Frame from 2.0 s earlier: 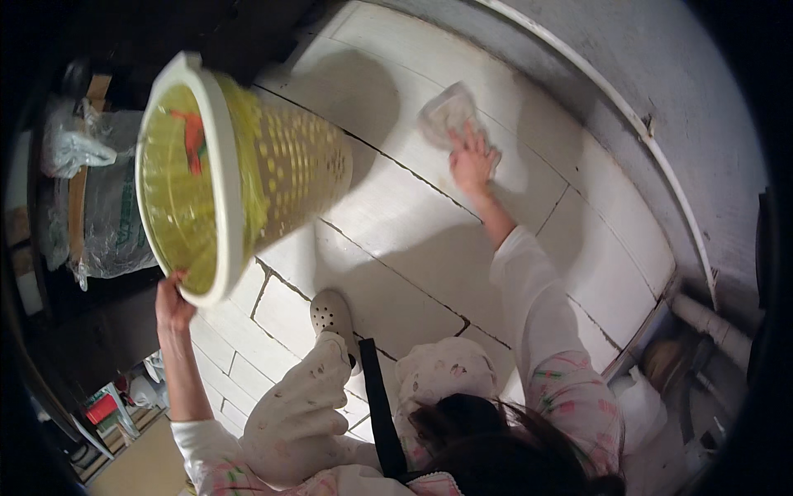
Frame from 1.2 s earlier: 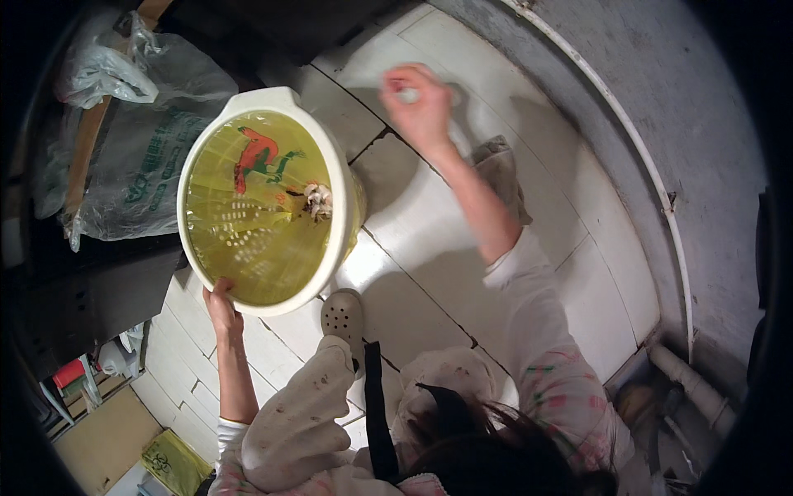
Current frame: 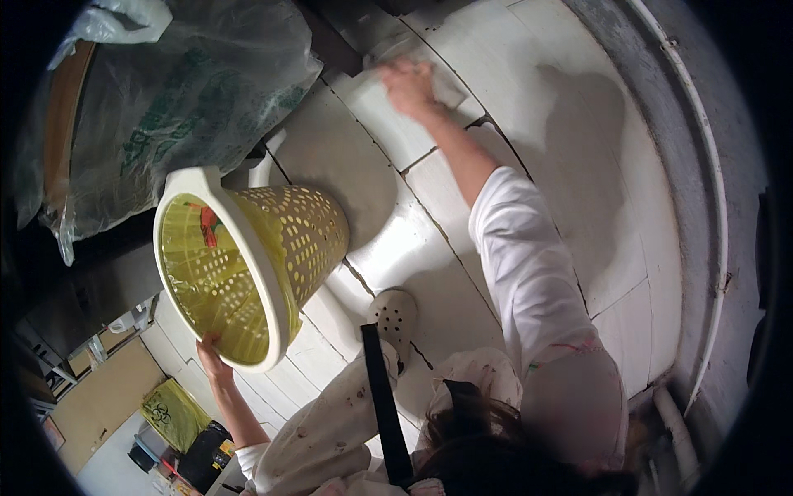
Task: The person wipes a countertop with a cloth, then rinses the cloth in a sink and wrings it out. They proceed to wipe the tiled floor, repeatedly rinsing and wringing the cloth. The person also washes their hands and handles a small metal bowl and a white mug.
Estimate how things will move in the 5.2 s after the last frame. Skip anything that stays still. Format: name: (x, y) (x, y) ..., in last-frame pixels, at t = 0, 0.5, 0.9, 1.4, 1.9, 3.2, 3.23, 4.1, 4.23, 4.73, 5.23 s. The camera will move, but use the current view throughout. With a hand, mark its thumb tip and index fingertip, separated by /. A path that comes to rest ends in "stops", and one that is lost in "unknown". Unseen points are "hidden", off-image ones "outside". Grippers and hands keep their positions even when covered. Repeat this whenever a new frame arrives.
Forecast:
perforated waste basket with yellow liner: (248, 263) (258, 251) (299, 160) (429, 133) stops
gray cleaning cloth: (415, 74) (559, 230) (411, 350) (557, 435) (457, 385) (261, 286) (265, 296) (240, 300) (288, 324) (260, 306) (493, 426)
left hand: (212, 336)/(210, 319) (200, 316)/(202, 308) (180, 220)/(191, 210) (193, 285)/(228, 201) (296, 427)/(300, 406) (225, 447)/(228, 441) (224, 447)/(228, 441) (210, 460)/(213, 455) (209, 461)/(214, 458) (225, 482)/(231, 481) (246, 490)/(252, 486)
right hand: (392, 83)/(380, 73) (540, 250)/(536, 230) (380, 337)/(383, 322) (545, 427)/(562, 431) (446, 361)/(453, 355) (276, 291)/(269, 274) (286, 301)/(278, 286) (262, 311)/(248, 303) (307, 330)/(297, 316) (284, 286)/(270, 275) (481, 411)/(495, 418)

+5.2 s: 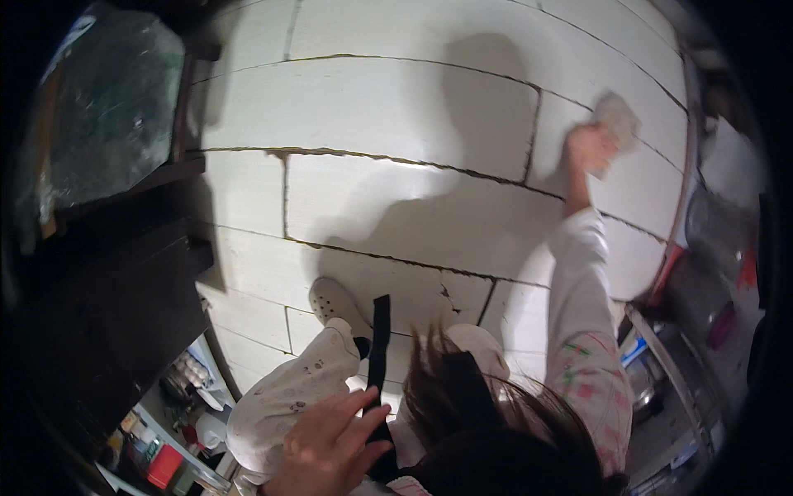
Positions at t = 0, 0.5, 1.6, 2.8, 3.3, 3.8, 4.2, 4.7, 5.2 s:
gray cleaning cloth: (612, 129) (444, 109) (643, 257) (246, 240) (291, 222) (307, 235) (528, 260) (573, 305) (559, 313)
left hand: (381, 445)/(383, 413) (462, 465)/(495, 439) (449, 421)/(449, 398) (246, 423)/(247, 409) (252, 424)/(254, 413) (310, 474)/(318, 464) (379, 473)/(385, 461) (403, 472)/(406, 461) (407, 468)/(412, 459)
right hand: (586, 121)/(605, 119) (454, 131)/(441, 120) (623, 253)/(637, 243) (262, 258)/(258, 253) (310, 232)/(298, 223) (317, 255)/(311, 249) (518, 275)/(519, 267) (562, 302)/(567, 296) (522, 295)/(534, 290)

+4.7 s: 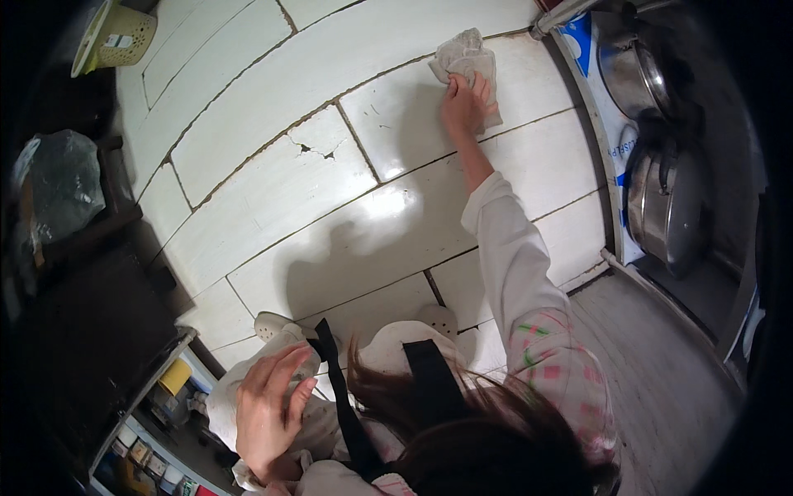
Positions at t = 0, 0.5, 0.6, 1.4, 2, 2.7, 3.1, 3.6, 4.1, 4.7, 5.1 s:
gray cleaning cloth: (467, 77) (458, 94) (458, 94) (458, 94) (458, 94) (458, 94) (453, 86) (506, 95) (349, 253) (573, 250) (326, 258)
left hand: (317, 382)/(306, 357) (324, 374)/(316, 350) (323, 377)/(313, 353) (300, 396)/(289, 368) (276, 398)/(266, 379) (232, 327)/(226, 322) (207, 352)/(209, 333) (238, 356)/(247, 359) (262, 402)/(263, 391) (235, 393)/(241, 388) (218, 419)/(227, 420)
right hand: (457, 87)/(457, 78) (400, 112)/(404, 96) (378, 119)/(383, 102) (328, 103)/(330, 106) (324, 113)/(323, 112) (255, 317)/(232, 306) (425, 91)/(440, 67) (493, 109)/(494, 96) (355, 254)/(346, 239) (554, 239)/(572, 235) (351, 272)/(334, 263)

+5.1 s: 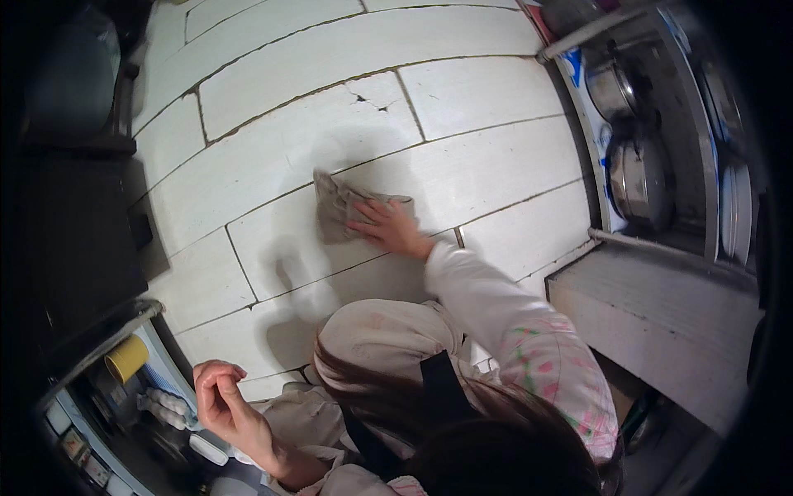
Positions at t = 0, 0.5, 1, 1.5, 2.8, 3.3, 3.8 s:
gray cleaning cloth: (356, 211) (337, 121) (312, 153) (252, 301) (325, 308) stops
small green vegetable scrap: hidden hidden hidden hidden (328, 240) (349, 225) (267, 303)
left hand: (223, 370)/(236, 376) (203, 464)/(209, 466) (173, 464)/(188, 469) (174, 478)/(186, 482) (298, 492)/(316, 489) (270, 486)/(285, 481) (226, 341)/(237, 327)
right hand: (378, 231)/(363, 218) (336, 139)/(337, 122) (315, 166)/(313, 149) (278, 296)/(266, 303) (331, 246)/(335, 240) (344, 231)/(345, 230) (274, 290)/(273, 300)

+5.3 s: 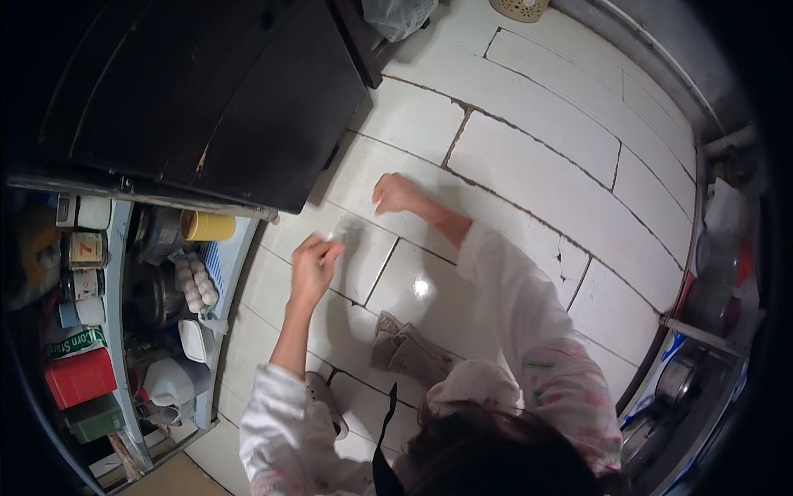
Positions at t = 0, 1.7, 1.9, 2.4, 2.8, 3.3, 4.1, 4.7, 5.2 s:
gray cleaning cloth: (410, 351) (410, 351) (410, 351) (411, 341) (560, 443) (396, 401) (301, 347) (286, 335) (340, 355)
left hand: (339, 247)/(337, 245) (351, 307)/(363, 304) (305, 330)/(314, 330) (203, 444)/(205, 431) (217, 467)/(220, 455) outside (206, 472)/(203, 468) (197, 463)/(197, 460) (196, 469)/(196, 465)
right hand: (382, 205)/(384, 196) (362, 341)/(365, 339) (340, 370)/(354, 333) (401, 356)/(398, 347) (552, 427)/(563, 428) (406, 419)/(406, 407) (303, 365)/(297, 353) (298, 357)/(293, 345) (336, 364)/(341, 351)

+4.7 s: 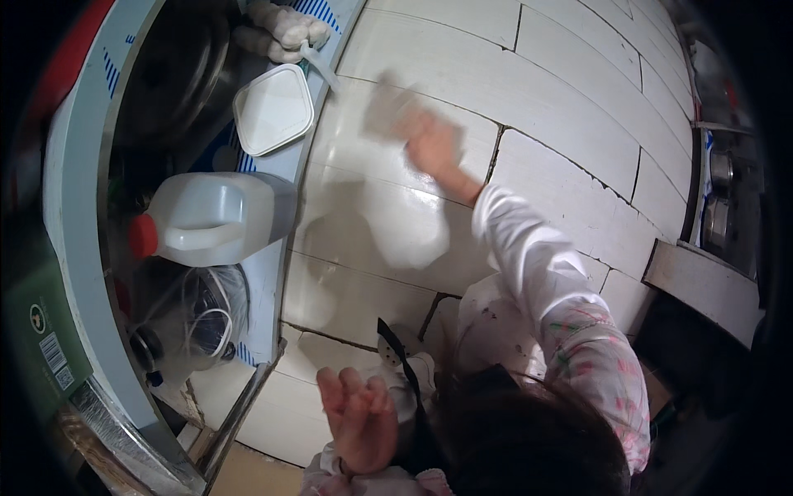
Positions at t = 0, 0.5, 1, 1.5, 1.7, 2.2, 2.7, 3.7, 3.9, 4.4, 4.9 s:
gray cleaning cloth: (409, 117) (495, 120) (429, 242) (594, 261) (490, 305) (636, 282) (594, 310) (625, 360) stops
left hand: (351, 401)/(335, 400) (355, 422)/(338, 417) (472, 488)/(450, 483) (559, 467)/(555, 463) (584, 452)/(574, 451) (595, 429)/(592, 424) (601, 426)/(592, 425) (587, 422)/(580, 425) (587, 416)/(580, 420) (588, 394)/(585, 394) (585, 405)/(583, 399)
right hand: (428, 147)/(421, 129) (486, 140)/(488, 121) (424, 246)/(415, 236) (570, 261)/(580, 255) (474, 303)/(471, 291) (623, 274)/(624, 262) (575, 306)/(582, 294) (615, 300)/(616, 298) (623, 309)/(624, 307) (596, 396)/(599, 398) (589, 408)/(594, 403)

